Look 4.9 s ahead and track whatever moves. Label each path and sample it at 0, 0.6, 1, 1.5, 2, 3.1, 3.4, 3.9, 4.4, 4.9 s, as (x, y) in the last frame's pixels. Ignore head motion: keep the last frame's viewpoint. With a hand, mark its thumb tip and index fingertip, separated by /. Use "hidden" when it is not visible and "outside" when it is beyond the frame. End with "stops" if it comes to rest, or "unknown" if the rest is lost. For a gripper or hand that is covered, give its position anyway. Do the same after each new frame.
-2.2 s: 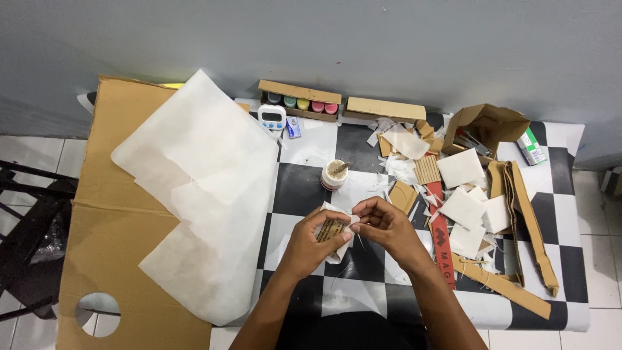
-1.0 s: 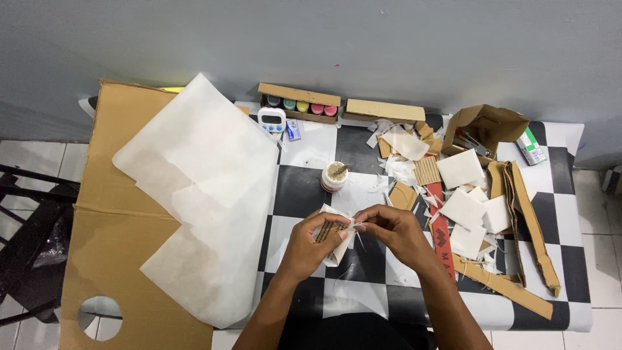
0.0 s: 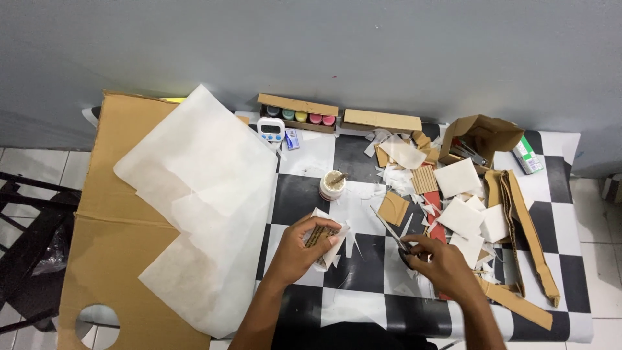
black-handled scissors: (397, 238) (398, 249) (396, 249) (390, 249) (387, 248) (378, 242) stops
left hand: (337, 237)/(340, 230) (344, 250)/(348, 241) (342, 251)/(348, 241) (342, 249)/(348, 241) (346, 252)/(351, 244) (332, 225)/(333, 216) (332, 222)/(332, 213) (323, 228)/(331, 211) (324, 226)/(329, 208) (329, 232)/(333, 210)
right hand: (408, 259)/(401, 241) (422, 262)/(403, 236) (424, 255)/(401, 232) (425, 243)/(397, 231) (419, 248)/(395, 234) (360, 260)/(359, 240) (330, 261)/(339, 250) (336, 248)/(338, 245) (334, 249)/(335, 245) (337, 246)/(355, 226)

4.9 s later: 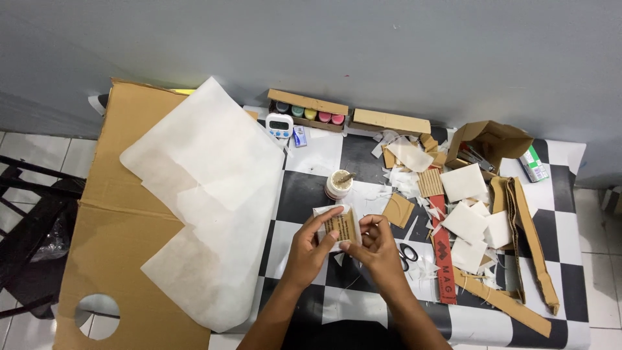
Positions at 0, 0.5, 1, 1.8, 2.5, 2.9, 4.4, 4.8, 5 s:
wooden glue spreader stick: (346, 178) (346, 178) (346, 178) (346, 178) (346, 178) (342, 179) (360, 176) (373, 177) (374, 187)
left hand: (337, 231)/(342, 209) (343, 247)/(339, 204) (346, 242)/(338, 203) (333, 224)/(315, 198) (337, 203)/(317, 170) (345, 198)/(334, 168) (343, 200)/(334, 167) (320, 198)/(313, 188) (328, 235)/(312, 226)
right hand: (343, 245)/(362, 226) (352, 239)/(362, 224) (358, 235)/(363, 224) (350, 239)/(359, 213) (358, 196)/(363, 175) (344, 185)/(344, 178) (372, 175)/(372, 176) (399, 177)/(395, 178) (399, 191)/(396, 192)

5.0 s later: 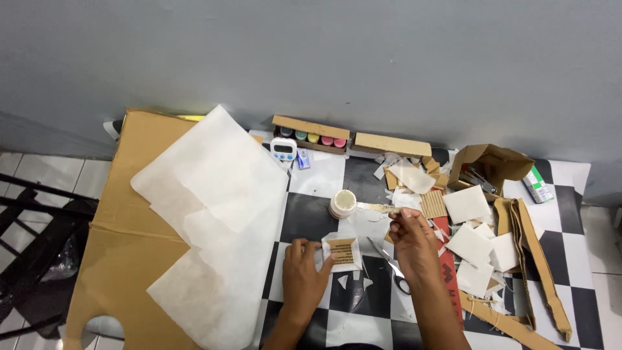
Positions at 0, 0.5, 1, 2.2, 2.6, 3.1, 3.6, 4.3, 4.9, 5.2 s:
corrugated cardboard square wrapped in white paper: (342, 253) (342, 253) (347, 252) (363, 243) stops
wooden glue spreader stick: (380, 208) (369, 250) (374, 246) (369, 243) (370, 245) (367, 244) (368, 242) (377, 240) (381, 235) (361, 245)
left hand: (334, 256)/(319, 247) (331, 259)/(321, 250) (336, 257)/(329, 247) (354, 254)/(355, 233) (354, 254)/(356, 235) (354, 256)/(356, 236) (352, 255)/(354, 236) (349, 255)/(351, 235) (348, 254)/(348, 233) (352, 255)/(353, 234)
right hand: (405, 212)/(402, 213) (385, 255)/(381, 254) (390, 252)/(388, 252) (395, 256)/(394, 252) (394, 258)/(392, 252) (389, 258)/(389, 251) (393, 256)/(392, 251) (399, 251)/(399, 247) (404, 248)/(404, 245) (385, 260)/(384, 254)

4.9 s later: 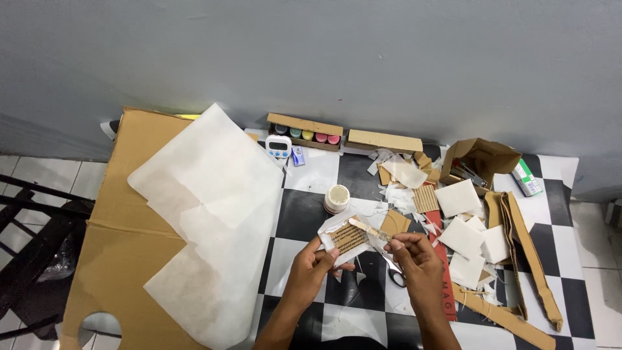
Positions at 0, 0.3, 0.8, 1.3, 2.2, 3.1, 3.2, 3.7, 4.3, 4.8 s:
corrugated cardboard square wrapped in white paper: (347, 236) (351, 237) (351, 237) (351, 237) (346, 235) (343, 234) (342, 234) (343, 234) (344, 235) (334, 238)
wooden glue spreader stick: (371, 230) (352, 240) (353, 240) (349, 241) (355, 235) (358, 234) (361, 231) (370, 228) (372, 227) (382, 221)
left hand: (339, 249)/(339, 229) (342, 250)/(344, 229) (341, 250)/(343, 227) (342, 250)/(344, 230) (338, 248)/(341, 230) (335, 246)/(336, 226) (335, 246)/(336, 225) (334, 246)/(336, 225) (335, 247)/(337, 226) (323, 247)/(328, 230)
right hand: (393, 242)/(393, 240) (375, 255)/(374, 249) (375, 256)/(376, 249) (371, 256)/(372, 250) (375, 249)/(376, 243) (378, 250)/(380, 246) (382, 246)/(384, 243) (389, 241)/(390, 240) (395, 237)/(391, 243) (404, 231)/(402, 229)

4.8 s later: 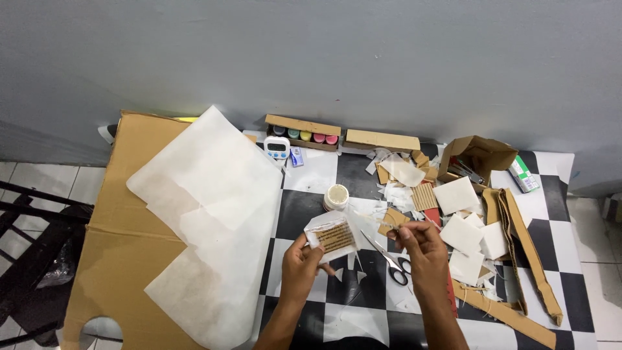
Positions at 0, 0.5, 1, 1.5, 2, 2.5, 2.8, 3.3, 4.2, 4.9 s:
corrugated cardboard square wrapped in white paper: (332, 238) (334, 256) (334, 256) (334, 256) (334, 256) (334, 256) (334, 259) (335, 257) (336, 236) (332, 235)
wooden glue spreader stick: (380, 221) (348, 197) (338, 199) (338, 201) (367, 195) (368, 252) (360, 256) (367, 249) (368, 232) (366, 230)
left hand: (322, 247)/(327, 231) (326, 242)/(308, 220) (345, 215)/(334, 187) (344, 218)/(334, 189) (338, 219)/(317, 187) (317, 247)/(311, 238) (320, 253)/(315, 243) (322, 257)/(320, 248) (328, 246)/(326, 231) (325, 247)/(317, 230)
right hand: (402, 231)/(401, 229) (357, 202)/(364, 200) (343, 200)/(347, 206) (340, 203)/(345, 202) (390, 192)/(389, 195) (387, 251)/(376, 258) (379, 255)/(373, 264) (383, 248)/(378, 254) (391, 248)/(394, 242) (391, 247)/(395, 242)

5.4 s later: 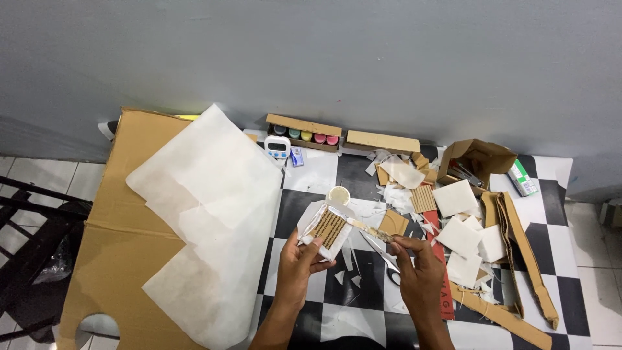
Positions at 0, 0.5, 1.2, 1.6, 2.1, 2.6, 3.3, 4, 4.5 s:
corrugated cardboard square wrapped in white paper: (327, 229) (328, 230) (306, 234) (303, 233) (322, 239) (333, 240) (339, 239) (352, 266) (352, 272)
wooden glue spreader stick: (364, 227) (362, 228) (350, 198) (338, 196) (343, 194) stops
left hand: (319, 240)/(314, 223) (321, 241)/(318, 226) (297, 241)/(297, 228) (294, 238)/(294, 225) (313, 243)/(312, 229) (319, 243)/(319, 223) (325, 246)/(324, 236) (335, 261)/(339, 255) (333, 265)/(350, 250)
right hand: (395, 247)/(397, 243) (395, 243)/(393, 245) (361, 205)/(364, 204) (336, 202)/(334, 187) (343, 231)/(345, 236) (356, 237)/(350, 231) (365, 241)/(357, 232) (357, 244)/(359, 250) (353, 257)/(353, 256)

